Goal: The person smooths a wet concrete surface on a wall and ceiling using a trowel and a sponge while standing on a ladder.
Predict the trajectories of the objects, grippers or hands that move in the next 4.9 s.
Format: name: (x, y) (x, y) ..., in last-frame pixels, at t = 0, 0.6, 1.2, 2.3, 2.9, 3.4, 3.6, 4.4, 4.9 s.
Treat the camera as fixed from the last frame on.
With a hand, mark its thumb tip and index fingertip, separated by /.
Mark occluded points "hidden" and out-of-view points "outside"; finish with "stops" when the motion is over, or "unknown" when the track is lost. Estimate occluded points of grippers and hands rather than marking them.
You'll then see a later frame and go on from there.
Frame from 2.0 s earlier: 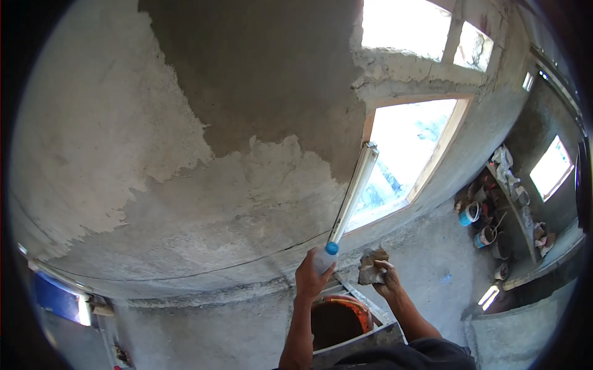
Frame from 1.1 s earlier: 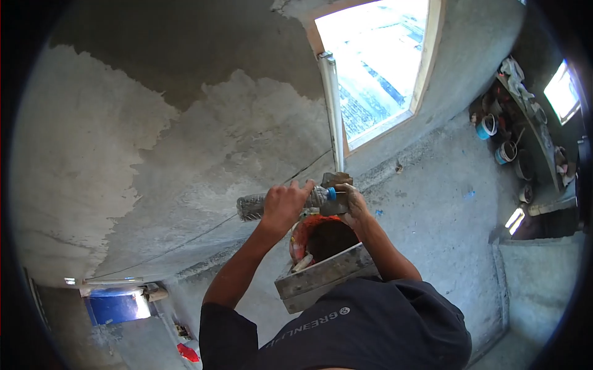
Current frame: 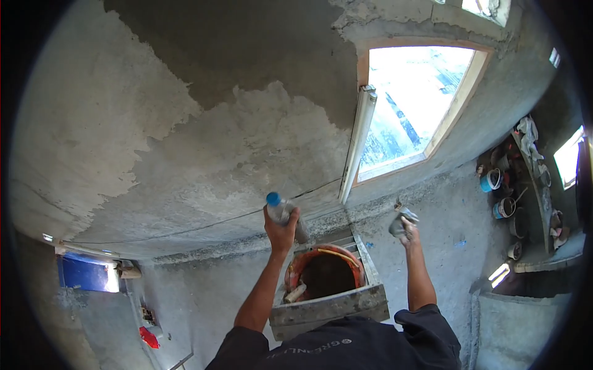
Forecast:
clear plastic water bottle with blue cap: (284, 215) (273, 215) (273, 211) stops
cement-stained gray-brown sponge pad: (403, 223) (299, 57) (296, 56) (291, 44) (300, 52) (333, 39) (318, 84) (342, 56) (346, 58)
left hand: (297, 210)/(280, 204) (277, 205)/(255, 209) (279, 200)/(256, 206) (283, 200)/(264, 202) stops
right hand: (401, 215)/(401, 212) (302, 72)/(300, 47) (299, 74)/(299, 51) (296, 63)/(292, 41) (305, 69)/(302, 46) (331, 51)/(330, 31) (328, 91)/(319, 71) (338, 71)/(336, 48) (344, 73)/(340, 53)

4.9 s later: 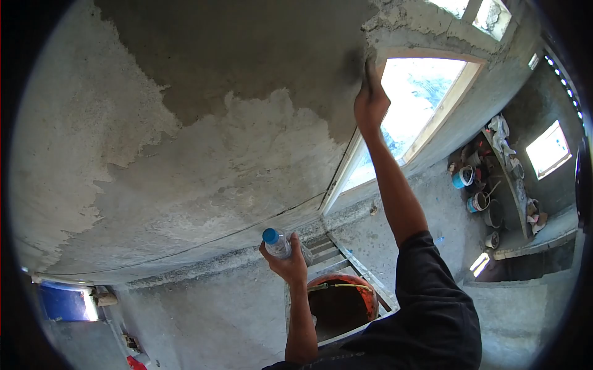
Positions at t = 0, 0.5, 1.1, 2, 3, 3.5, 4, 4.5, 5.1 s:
clear plastic water bottle with blue cap: (281, 246) (281, 245) (294, 245) (336, 265) (332, 258) (349, 238) (308, 234) (319, 236) (329, 238)
cement-stained gray-brown sponge pad: (369, 67) (367, 57) (363, 214) (386, 263) (371, 268) (392, 250) (387, 242) (374, 115) (360, 147)
left hand: (293, 235)/(268, 236) (292, 236)/(268, 236) (308, 239)/(283, 232) (344, 263)/(366, 242) (339, 254)/(360, 237) (353, 246)/(354, 220) (325, 230)/(303, 220) (334, 231)/(312, 223) (341, 235)/(320, 225)
right hand: (364, 84)/(364, 60) (362, 74)/(360, 51) (366, 205)/(361, 200) (391, 255)/(382, 247) (374, 262)/(368, 257) (398, 240)/(392, 237) (387, 236)/(384, 230) (375, 113)/(370, 107) (363, 137)/(364, 129)

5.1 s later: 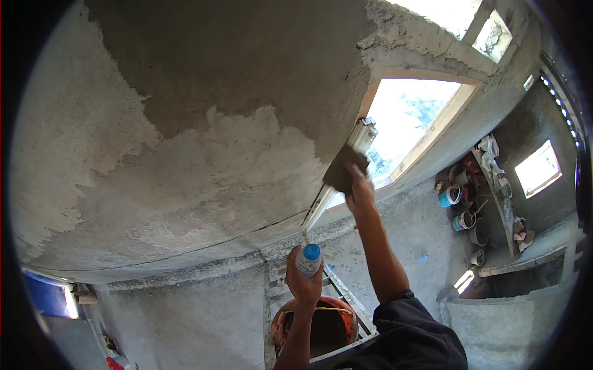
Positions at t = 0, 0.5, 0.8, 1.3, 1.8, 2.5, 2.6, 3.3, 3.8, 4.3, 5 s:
cement-stained gray-brown sponge pad: (346, 169) (342, 89) (363, 70) (349, 67) (336, 74) (342, 79) (344, 54) (279, 127) (287, 120) (293, 117) (361, 64)
right hand: (350, 160)/(351, 151) (339, 103)/(340, 76) (353, 91)/(359, 62) (348, 83)/(350, 54) (342, 90)/(340, 64) (332, 98)/(331, 70) (341, 80)/(342, 50) (299, 128)/(284, 109) (305, 123)/(289, 106) (305, 131)/(290, 116) (354, 75)/(362, 57)

